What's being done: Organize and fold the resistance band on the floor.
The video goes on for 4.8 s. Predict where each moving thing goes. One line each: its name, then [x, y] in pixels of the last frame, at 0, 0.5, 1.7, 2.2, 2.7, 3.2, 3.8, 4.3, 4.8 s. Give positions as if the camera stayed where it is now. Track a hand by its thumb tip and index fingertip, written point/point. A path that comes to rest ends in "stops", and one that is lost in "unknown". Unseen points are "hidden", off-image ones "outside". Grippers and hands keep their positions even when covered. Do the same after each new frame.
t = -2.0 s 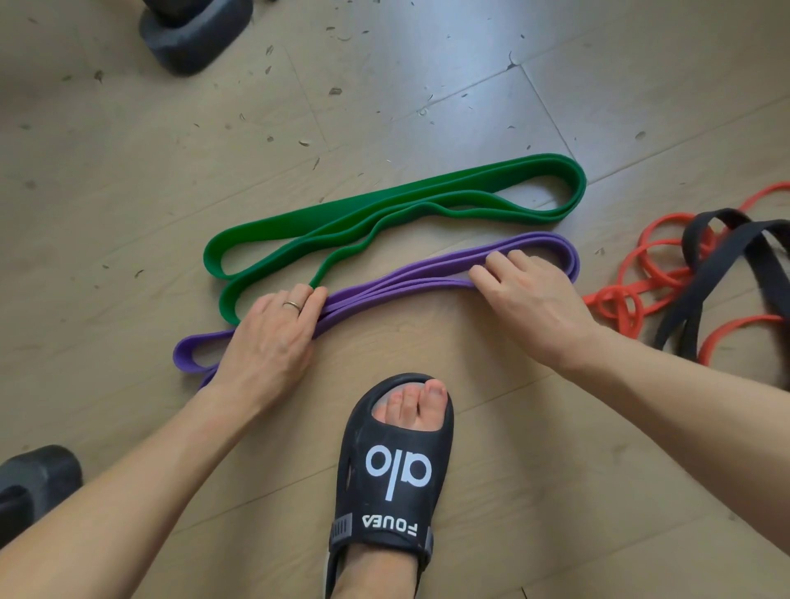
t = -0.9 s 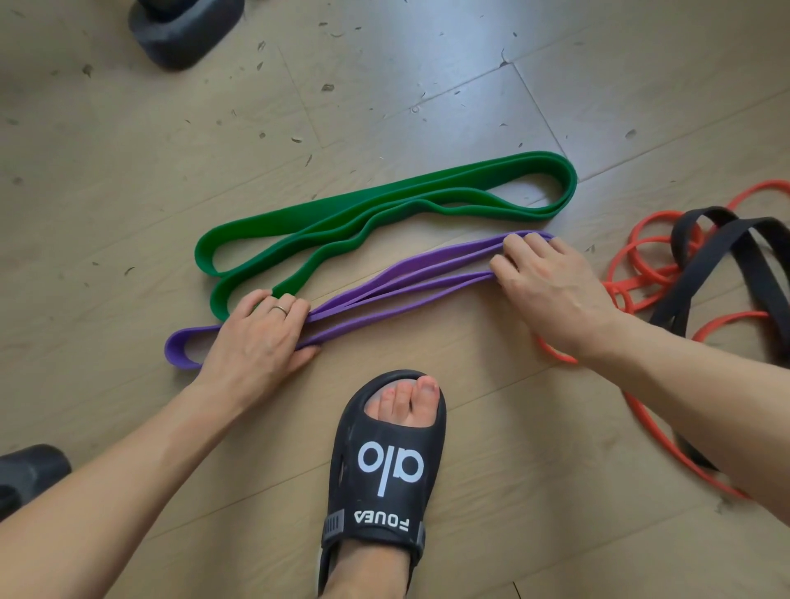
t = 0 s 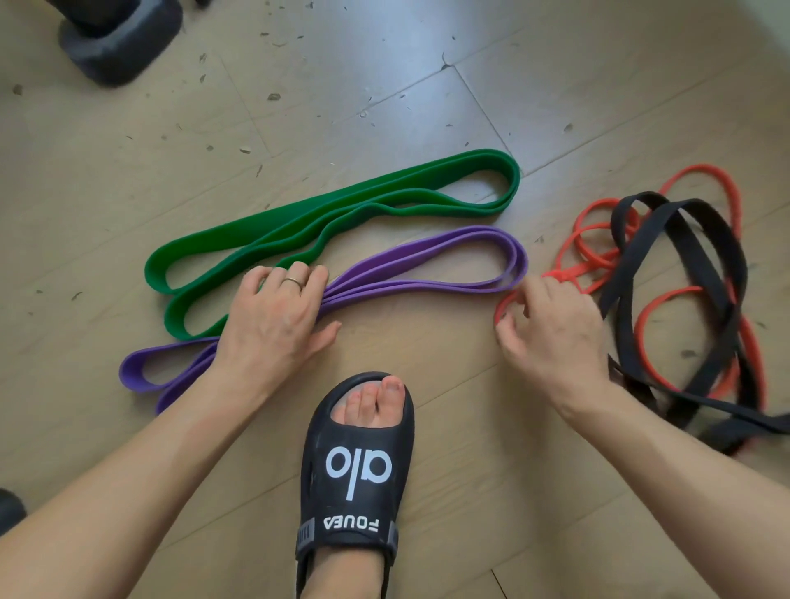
purple resistance band: [336, 293] outside stops
black resistance band: [691, 266] [748, 333] hidden hidden hidden hidden hidden hidden hidden
left hand: [329, 324]/[305, 282] [479, 327]/[481, 290] unknown
right hand: [514, 313]/[527, 306] [618, 290]/[635, 285] unknown

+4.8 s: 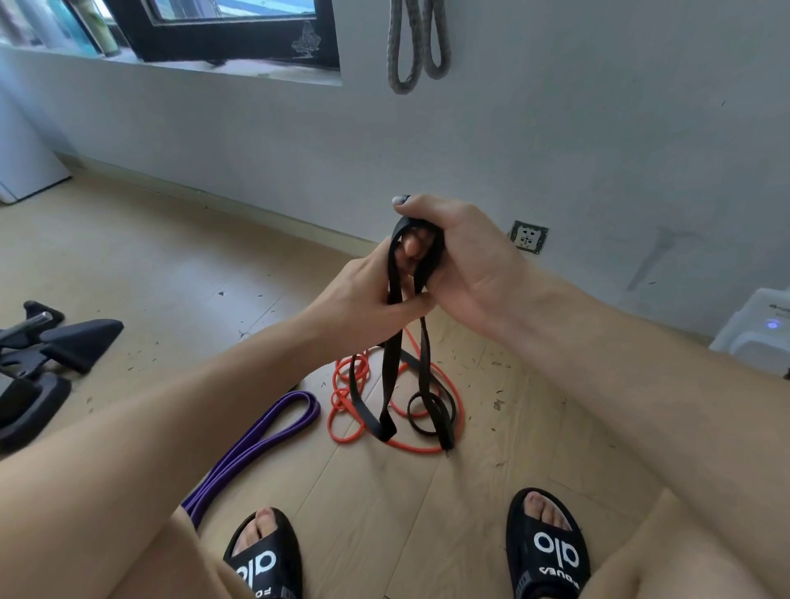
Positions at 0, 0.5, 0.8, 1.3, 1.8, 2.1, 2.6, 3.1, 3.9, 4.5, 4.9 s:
black resistance band: [397, 327] [379, 310] [372, 314] [370, 324] [381, 313] [377, 298] [402, 288] [402, 282] [392, 302] [410, 292] [404, 270]
left hand: [430, 296]/[424, 270] [406, 307]/[398, 298] [400, 328]/[386, 316] [419, 306]/[406, 298] [418, 318]/[403, 315] [398, 316]/[382, 324] [426, 294]/[419, 307] [415, 290]/[405, 305] [392, 344]/[404, 328] [406, 278]/[420, 302] [400, 265]/[400, 298]
right hand: [391, 208]/[399, 218] [436, 195]/[440, 207] [478, 175]/[483, 176] [463, 224]/[456, 214] [380, 238]/[391, 259] [467, 175]/[480, 195] [406, 228]/[386, 266] [396, 223]/[410, 231] [429, 204]/[446, 222] [445, 208]/[462, 220] [452, 221]/[460, 231]

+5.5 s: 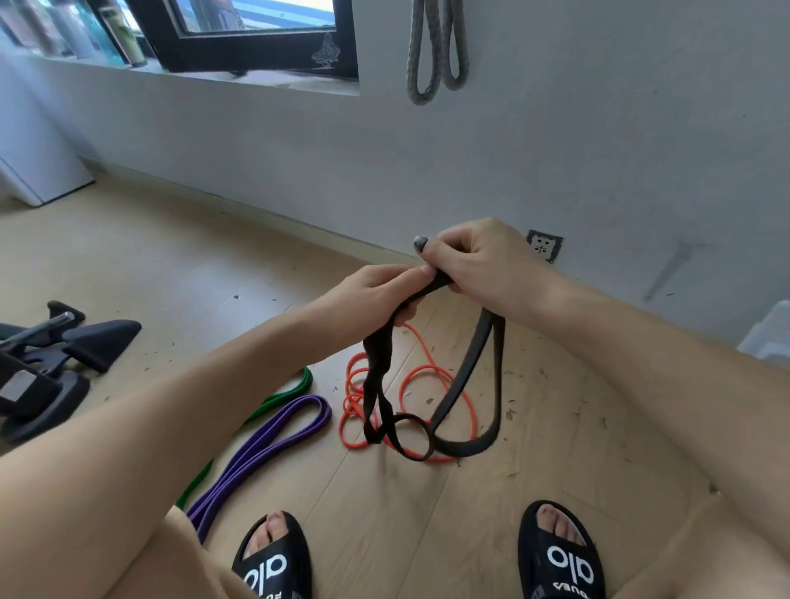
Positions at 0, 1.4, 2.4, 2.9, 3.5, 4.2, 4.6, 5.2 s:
black resistance band: [426, 287] [417, 294] [421, 293] [423, 293] [415, 298] [420, 283] [422, 283] [430, 300]
left hand: [434, 264]/[427, 314] [416, 316]/[404, 333] [393, 297]/[405, 319] [391, 312]/[406, 343] [405, 287]/[414, 309] [391, 282]/[393, 309] [400, 286]/[403, 326] [404, 296]/[409, 323]
right hand: [415, 237]/[439, 284] [437, 248]/[471, 285] [437, 248]/[455, 292] [441, 221]/[476, 268] [407, 267]/[429, 313] [426, 243]/[430, 289] [411, 249]/[431, 290] [403, 273]/[417, 305]

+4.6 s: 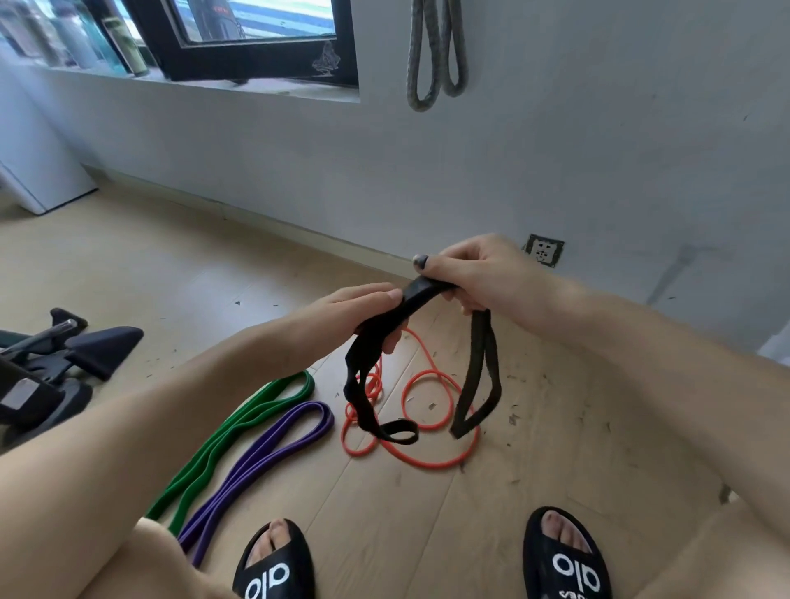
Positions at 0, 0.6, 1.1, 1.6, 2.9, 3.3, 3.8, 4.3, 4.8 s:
black resistance band: [423, 290] [432, 308] [439, 294] [443, 303] [472, 333] [470, 346] [489, 342] [489, 354] [517, 347]
left hand: [402, 294]/[405, 333] [405, 303]/[411, 331] [415, 315]/[397, 339] [403, 314]/[392, 343] [391, 301]/[396, 337] [395, 302]/[402, 335] [386, 311]/[372, 348] [383, 295]/[396, 334] [344, 370]/[368, 345]
right hand: [413, 257]/[433, 297] [405, 281]/[419, 313] [425, 259]/[442, 297] [406, 271]/[429, 308] [398, 275]/[421, 319] [403, 276]/[415, 319] [424, 271]/[446, 310] [403, 289]/[421, 313] [449, 258]/[466, 287]

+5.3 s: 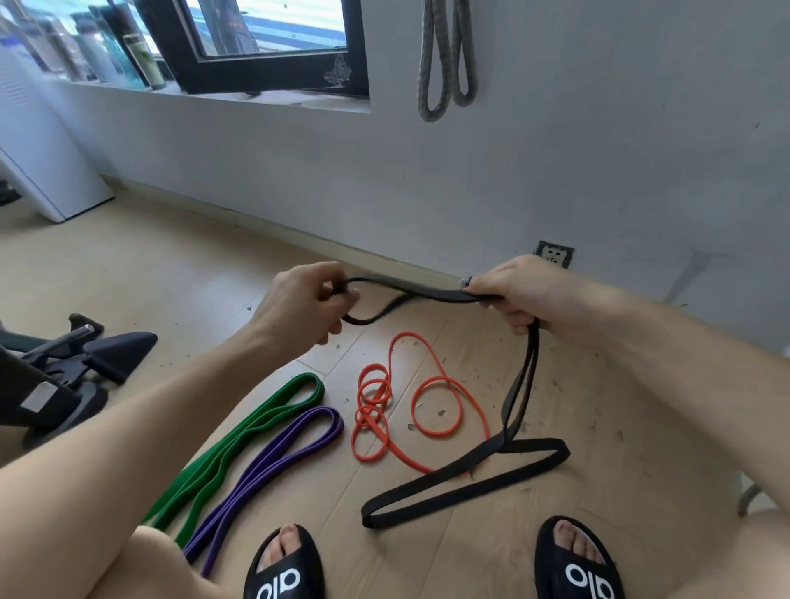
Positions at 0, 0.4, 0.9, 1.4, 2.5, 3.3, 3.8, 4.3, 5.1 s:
black resistance band: [528, 371] [509, 398] [477, 381] [468, 376] [474, 358] [462, 299] [457, 300] [431, 285] [437, 357]
left hand: [356, 291]/[347, 301] [414, 364]/[422, 320] [403, 330]/[405, 340] [411, 336]/[403, 335] [416, 335]/[413, 337] [393, 396]/[403, 368] [430, 334]/[436, 322] [420, 325]/[417, 328] [458, 343]/[454, 326]
right hand: [460, 285]/[482, 306] [415, 311]/[428, 336] [431, 347]/[426, 337] [421, 348]/[414, 334] [435, 332]/[423, 317] [444, 323]/[430, 297] [444, 311]/[433, 281] [437, 304]/[425, 278] [409, 263]/[407, 261]

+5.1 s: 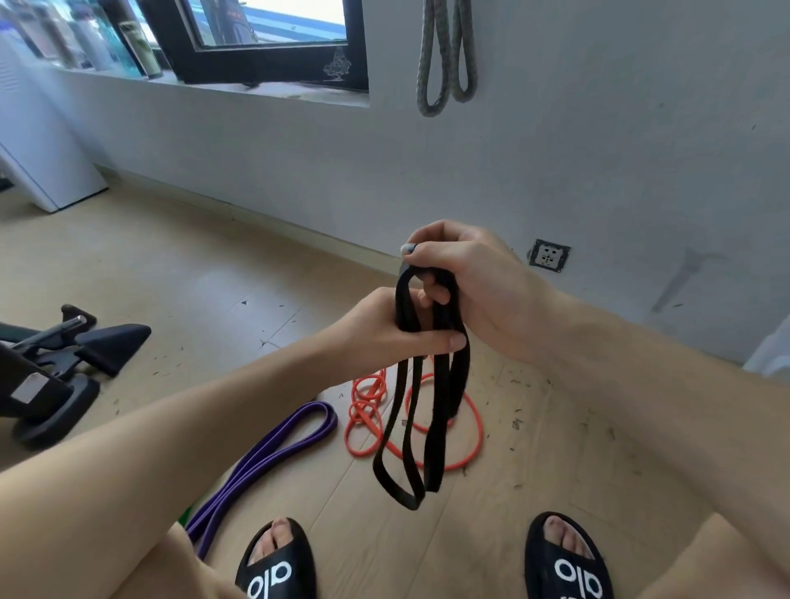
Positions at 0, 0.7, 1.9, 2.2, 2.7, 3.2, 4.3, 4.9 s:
black resistance band: [432, 352] [399, 340] [385, 341] [400, 340] [409, 318] [407, 303] [417, 323] [424, 330]
left hand: [453, 338]/[449, 322] [436, 327]/[419, 321] [416, 333]/[409, 315] [406, 328]/[414, 307] [432, 330]/[425, 319] [406, 317]/[410, 320] [426, 356]/[411, 341] [405, 373]/[400, 364]
right hand: [405, 257]/[403, 255] [445, 231]/[447, 234] [424, 254]/[442, 238] [451, 242]/[469, 229] [494, 222]/[507, 219] [506, 234]/[510, 231] [417, 245]/[439, 280] [445, 240]/[475, 289]

